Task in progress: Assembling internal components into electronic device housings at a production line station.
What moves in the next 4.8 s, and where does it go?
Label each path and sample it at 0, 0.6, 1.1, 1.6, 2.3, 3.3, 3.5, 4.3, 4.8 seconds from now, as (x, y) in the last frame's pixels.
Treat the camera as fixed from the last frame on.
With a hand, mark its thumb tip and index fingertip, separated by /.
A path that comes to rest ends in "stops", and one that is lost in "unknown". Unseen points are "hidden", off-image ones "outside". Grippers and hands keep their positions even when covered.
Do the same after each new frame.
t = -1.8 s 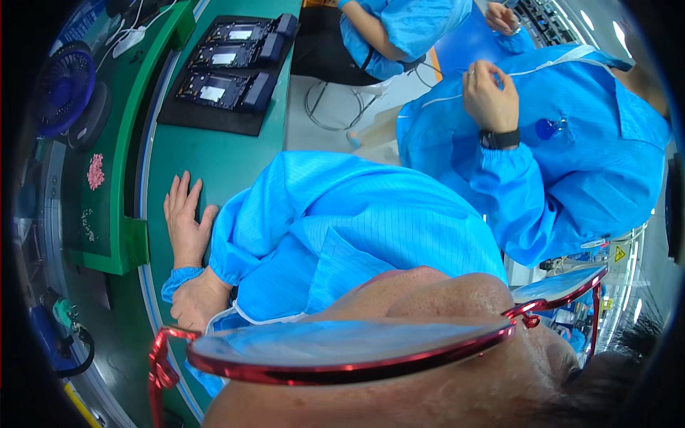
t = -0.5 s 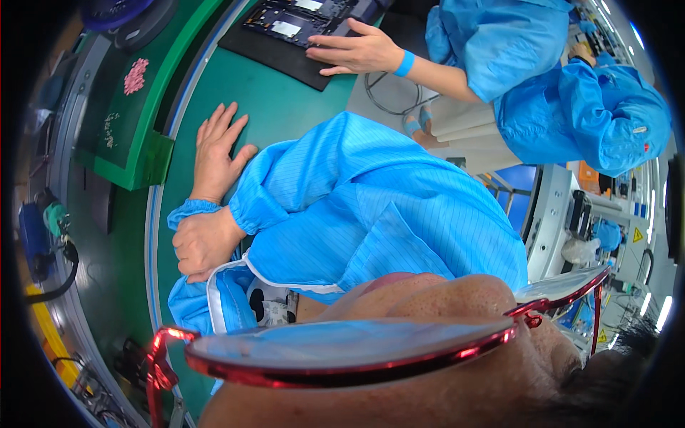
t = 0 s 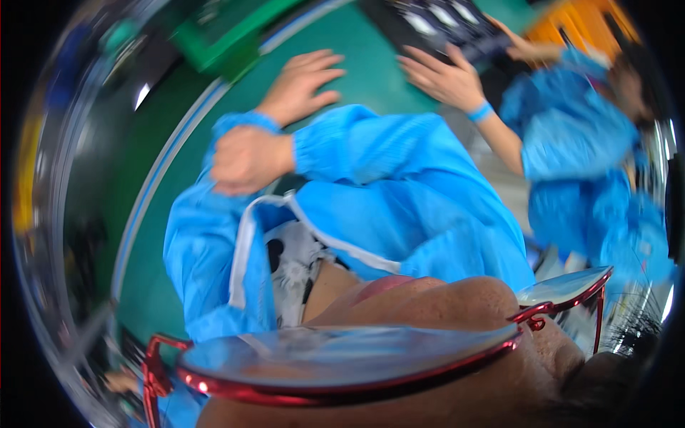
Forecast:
black and teal electric screwdriver: (123, 64) (109, 114) (173, 45) outside outside (242, 6) (243, 4) outside outside
left hand: (331, 97)/(338, 72) (250, 152)/(246, 132) (229, 172)/(224, 155) (222, 177)/(218, 160) (222, 181)/(217, 164) (186, 79)/(181, 74) (211, 47)/(206, 42) (201, 42)/(199, 40) (152, 76)/(153, 72)
right hand: (221, 194)/(231, 178) (133, 112)/(142, 82) (146, 33)/(147, 32) outside outside outside outside outside outside

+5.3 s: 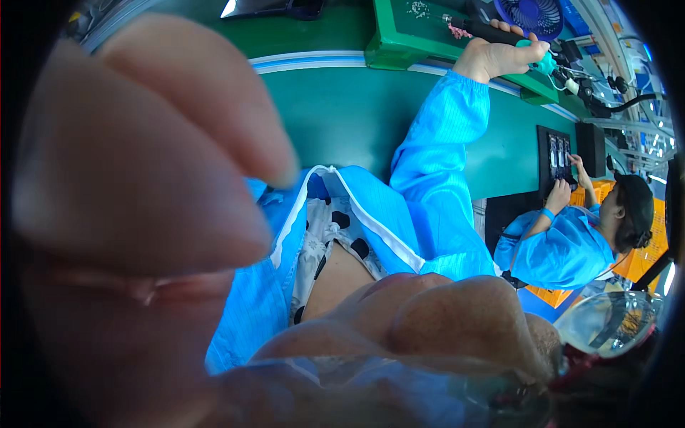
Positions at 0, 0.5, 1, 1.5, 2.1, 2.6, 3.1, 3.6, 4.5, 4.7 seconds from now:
black and teal electric screwdriver: (501, 36) (507, 37) (504, 35) (513, 42) (504, 38) (474, 16) (364, 7) (326, 40) (396, 36) (414, 27)
left hand: (187, 362)/(174, 277) (349, 12)/outside (414, 13)/(409, 5) (411, 3)/(412, 2) (415, 2)/(413, 12) (308, 43)/(313, 52) (281, 67)/(286, 72) (287, 66)/(298, 71) (282, 65)/(297, 81) (284, 64)/(300, 78)
right hand: (546, 51)/(528, 35) (552, 51)/(533, 41) (550, 45)/(532, 36) (557, 53)/(539, 41) (558, 54)/(536, 40) (522, 13)/(503, 7) outside (297, 47)/(321, 31) outside (400, 3)/outside

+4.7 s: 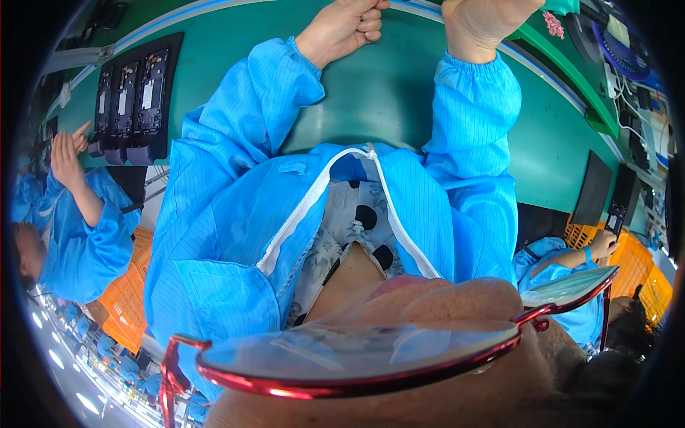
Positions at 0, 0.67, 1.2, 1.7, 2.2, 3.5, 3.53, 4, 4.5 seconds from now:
black and teal electric screwdriver: (546, 4) (550, 5) (551, 8) outside outside hidden hidden hidden hidden
black tray with three device housings: (135, 98) (135, 98) (135, 98) (135, 98) (154, 94) (222, 95) (222, 96) (177, 118) (206, 112)
left hand: outside/(381, 9) outside/(379, 15) outside/(383, 15) outside (75, 109)/(74, 121) (139, 94)/(135, 96) (137, 97)/(133, 98) (124, 104)/(119, 110) (121, 112)/(111, 122)
right hand: outside outside outside (568, 6)/outside outside unknown

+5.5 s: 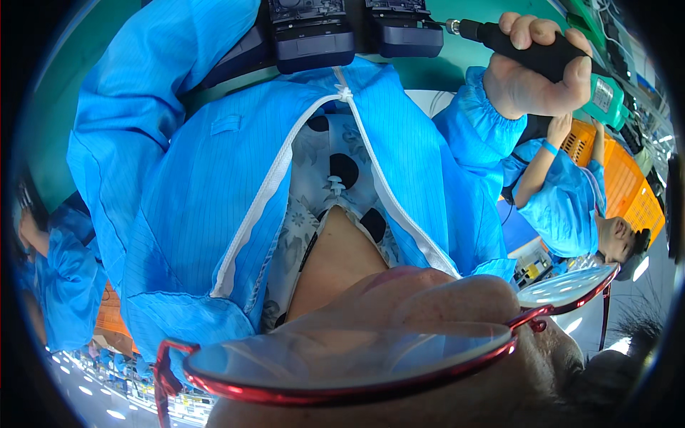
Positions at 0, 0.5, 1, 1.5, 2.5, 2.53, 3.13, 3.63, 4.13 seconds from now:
black and teal electric screwdriver: (544, 59) (520, 41) (524, 46) (533, 46) (632, 207) (635, 201) hidden hidden hidden
right hand: (588, 77)/(576, 38) (556, 45)/(538, 9) (550, 48)/(533, 14) (564, 32)/(549, 1) (610, 303)/(635, 292) (611, 302)/(636, 292) unknown

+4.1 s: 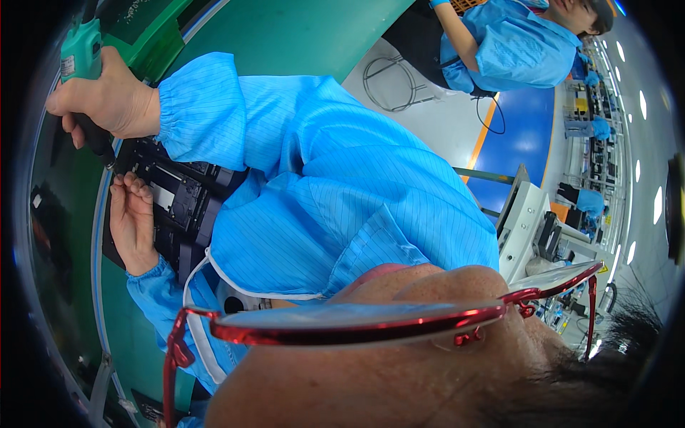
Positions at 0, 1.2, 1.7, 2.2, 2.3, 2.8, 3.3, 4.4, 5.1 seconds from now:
black and teal electric screwdriver: (86, 96) (98, 105) (95, 103) (90, 105) (92, 101) (84, 82) (165, 145) (182, 154) (168, 179)
left hand: (112, 188)/(120, 181) (113, 180)/(123, 184) (113, 175)/(134, 171) (113, 171)/(136, 172) (113, 172)/(136, 173) (119, 162)/(136, 158) (113, 171)/(124, 160) (107, 197)/(121, 203) (161, 171)/(168, 186)
right hand: (56, 105)/(65, 110) (65, 74)/(71, 81) unknown

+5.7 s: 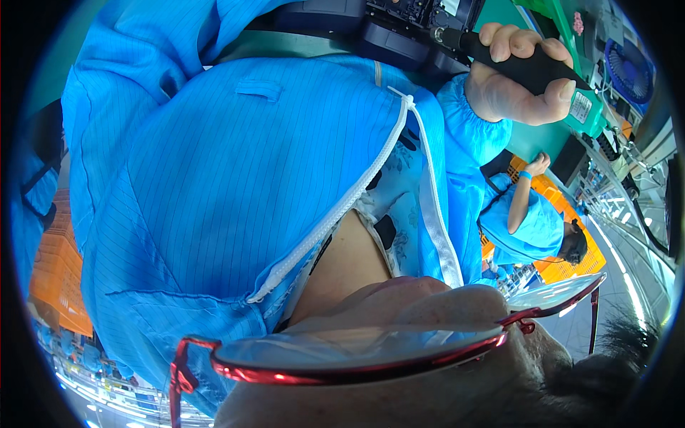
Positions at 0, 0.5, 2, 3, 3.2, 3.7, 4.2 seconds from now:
black and teal electric screwdriver: (530, 70) (526, 66) (588, 83) (588, 79) (585, 73) (585, 73) (586, 86)
right hand: (572, 99)/(554, 48) (566, 93)/(550, 42) (625, 140)/(621, 86) (624, 137)/(618, 83) (623, 134)/(617, 79) (622, 133)/(619, 76) (626, 147)/(632, 89)

